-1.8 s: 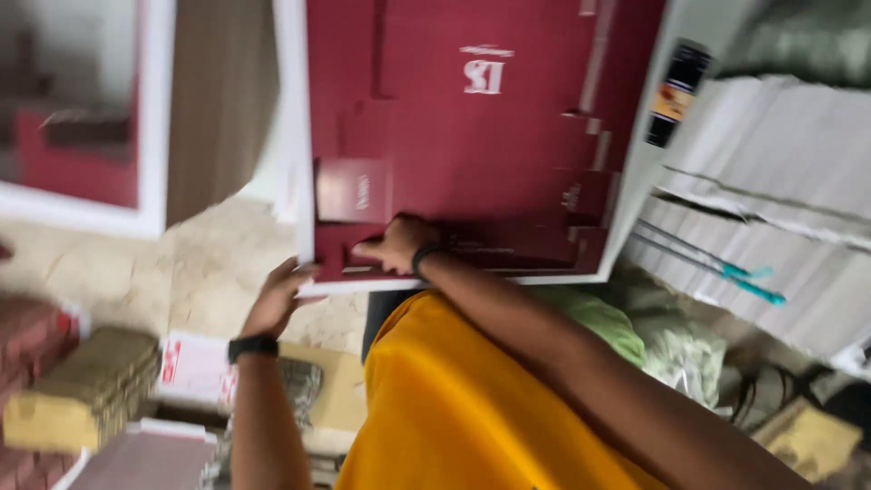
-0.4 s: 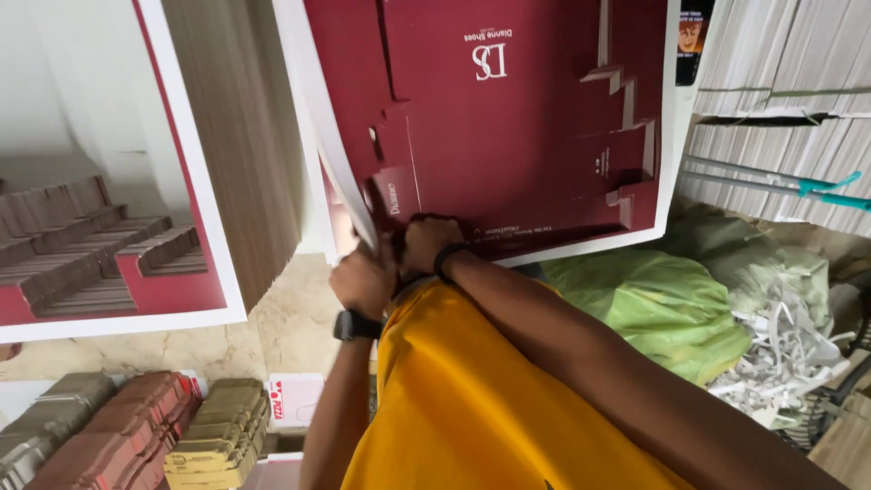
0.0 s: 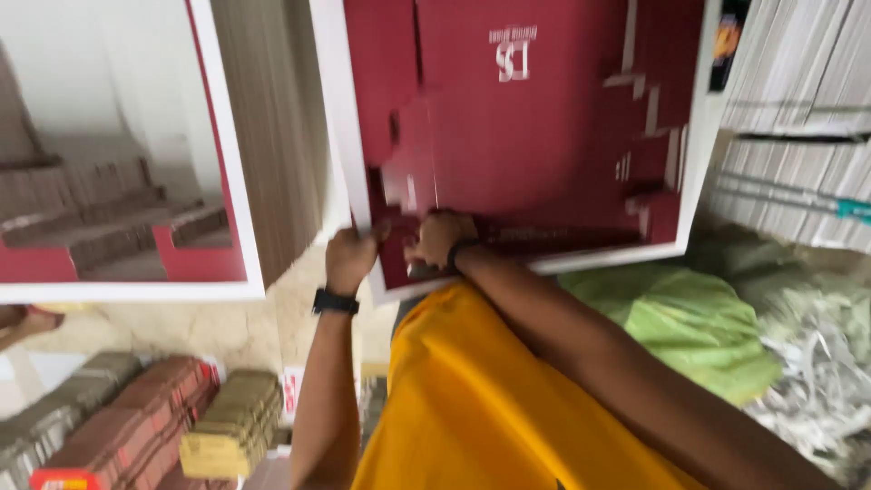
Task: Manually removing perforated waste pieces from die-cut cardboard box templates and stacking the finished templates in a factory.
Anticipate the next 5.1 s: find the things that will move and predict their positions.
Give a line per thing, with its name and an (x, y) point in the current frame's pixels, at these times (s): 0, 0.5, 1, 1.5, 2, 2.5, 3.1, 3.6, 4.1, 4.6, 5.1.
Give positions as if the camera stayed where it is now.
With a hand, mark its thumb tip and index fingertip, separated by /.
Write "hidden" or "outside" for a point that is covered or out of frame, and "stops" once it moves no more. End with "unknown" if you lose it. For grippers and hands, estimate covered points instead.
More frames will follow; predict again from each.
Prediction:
bunch of maroon cardboard waste frames with white borders: (367, 95) (361, 73) (352, 75) (373, 58) (353, 73) (366, 74) (373, 89) (372, 86) (368, 80) (381, 79) (386, 81)
bunch of maroon die-cut shoe box templates: (524, 129) (513, 127) (501, 112) (509, 105) (509, 115) (519, 137) stops
left hand: (393, 230)/(376, 240) (351, 134)/(338, 151) (353, 143)/(358, 150) (378, 146)/(364, 154) (374, 160)/(355, 156) (367, 171)/(343, 146) (384, 202)/(360, 186) (404, 240)/(387, 224) (407, 240)/(383, 224) (386, 239)/(363, 220) (403, 274)/(381, 251)
right hand: (398, 253)/(423, 243) (409, 161)/(422, 181) (380, 147)/(402, 169) (399, 149)/(406, 168) (391, 153)/(409, 168) (565, 181)/(569, 177) (630, 208)/(653, 167) (633, 211)/(656, 179) (639, 220)/(665, 185) (689, 204)/(703, 186) (724, 224)/(734, 195)

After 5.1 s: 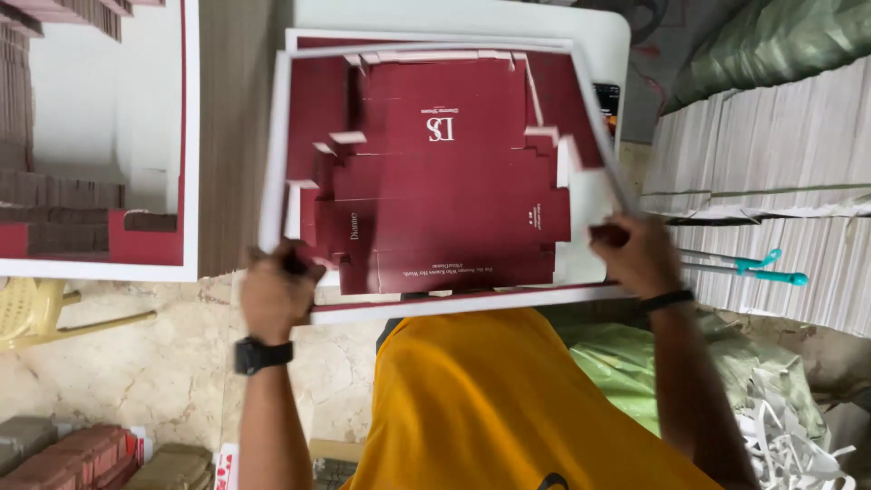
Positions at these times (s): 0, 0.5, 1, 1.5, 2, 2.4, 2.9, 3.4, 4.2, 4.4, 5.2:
bunch of maroon cardboard waste frames with white borders: (316, 109) (328, 142) (324, 142) (319, 127) (324, 129) (320, 108) (295, 16) outside outside outside outside
left hand: (322, 272)/(305, 252) (347, 286)/(330, 272) (343, 202)/(293, 184) (339, 182)/(290, 170) (309, 171)/(282, 171) (318, 141)/(303, 128) (284, 155)/(246, 145) outside outside outside outside
right hand: (593, 244)/(600, 223) (573, 255)/(576, 254) (570, 256)/(572, 261) (566, 257)/(576, 252) (568, 258)/(579, 249) (588, 250)/(598, 232) (647, 196)/(661, 165) (539, 38)/outside outside outside outside

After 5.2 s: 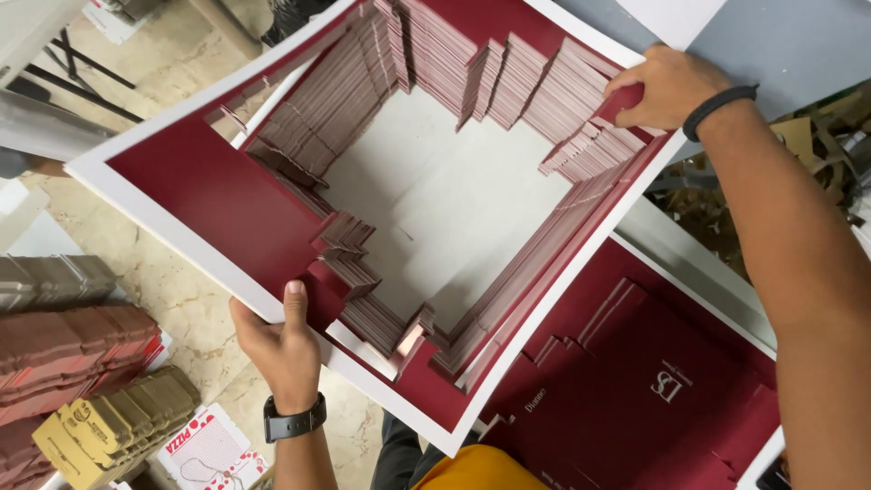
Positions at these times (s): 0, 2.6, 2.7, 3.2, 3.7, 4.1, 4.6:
bunch of maroon cardboard waste frames with white borders: (229, 204) (319, 187) (288, 206) (272, 213) (267, 209) (261, 211) (428, 370)
left hand: (291, 284)/(261, 269) (397, 253)/(376, 208) (429, 310)/(427, 294) (415, 337)/(425, 320) (411, 327)/(430, 326) (414, 307)/(427, 322) (463, 368)/(465, 323)
right hand: (620, 118)/(608, 95) (627, 103)/(612, 85) (629, 107)/(619, 86) (614, 110)/(607, 91) (613, 118)/(598, 86) (633, 176)/(633, 135) outside

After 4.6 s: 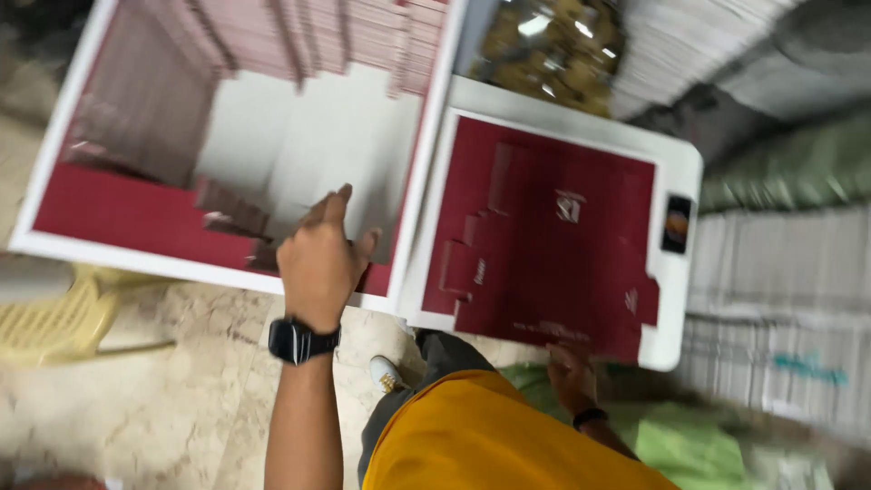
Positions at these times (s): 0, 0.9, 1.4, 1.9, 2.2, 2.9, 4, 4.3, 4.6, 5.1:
bunch of maroon die-cut shoe box templates: (558, 248) (545, 249) (548, 253) (583, 261) (608, 238) (609, 316) (651, 240) (553, 420) outside outside
left hand: (374, 235)/(353, 196) (470, 278)/(438, 252) (462, 276)/(440, 270) (521, 277)/(504, 272) (532, 270)/(518, 260) (522, 277)/(485, 251) (539, 318)/(500, 307) outside outside outside
right hand: (551, 351)/(549, 341) (661, 329)/(674, 322) (658, 289)/(665, 287) (682, 280)/(684, 281) (720, 273)/(735, 274) (722, 271)/(724, 253) (712, 225)/(716, 217) unknown

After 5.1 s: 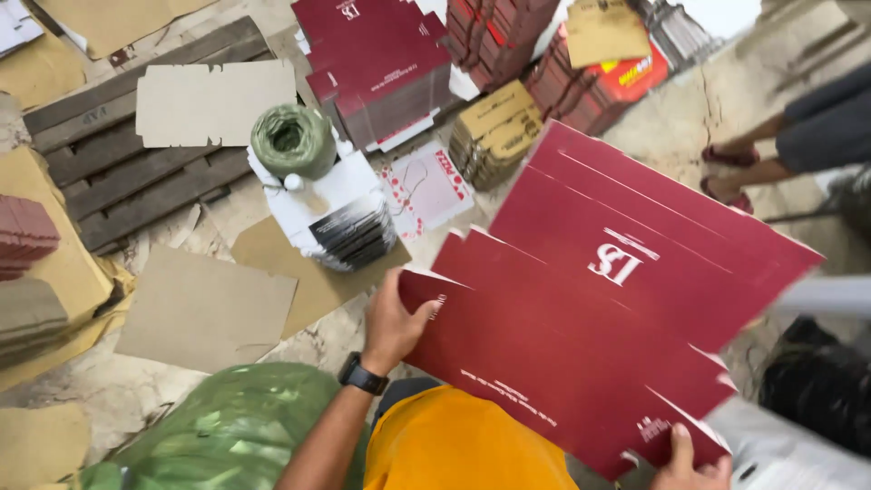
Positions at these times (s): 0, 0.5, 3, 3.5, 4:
bunch of maroon die-cut shoe box templates: (592, 306) (490, 62) (312, 48) hidden hidden
left hand: (439, 301)/(410, 271) (389, 151)/(346, 148) (422, 215)/(426, 221) (572, 340)/(571, 336) (570, 357)/(562, 346)
right hand: (681, 425)/(693, 442) (652, 96)/(652, 100) unknown

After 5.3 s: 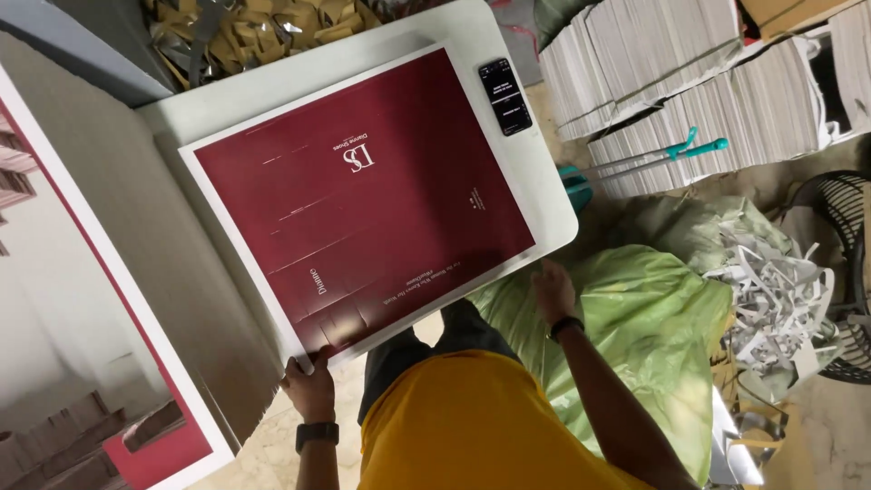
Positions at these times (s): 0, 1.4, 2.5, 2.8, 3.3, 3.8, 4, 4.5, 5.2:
left hand: (332, 350)/(316, 369) (327, 363)/(294, 363) (323, 369)/(317, 356) (329, 361)/(314, 366) (325, 359)/(308, 365) (317, 369)/(296, 383) (316, 363)/(304, 373) (328, 369)/(295, 385) (331, 374)/(309, 376)
right hand: (536, 275)/(544, 261) (532, 242)/(539, 220) (531, 240)/(540, 219) (528, 242)/(539, 221) (527, 240)/(538, 223) (536, 211)/(543, 214) (530, 211)/(521, 219) (524, 216)/(520, 217) (522, 212)/(523, 218)

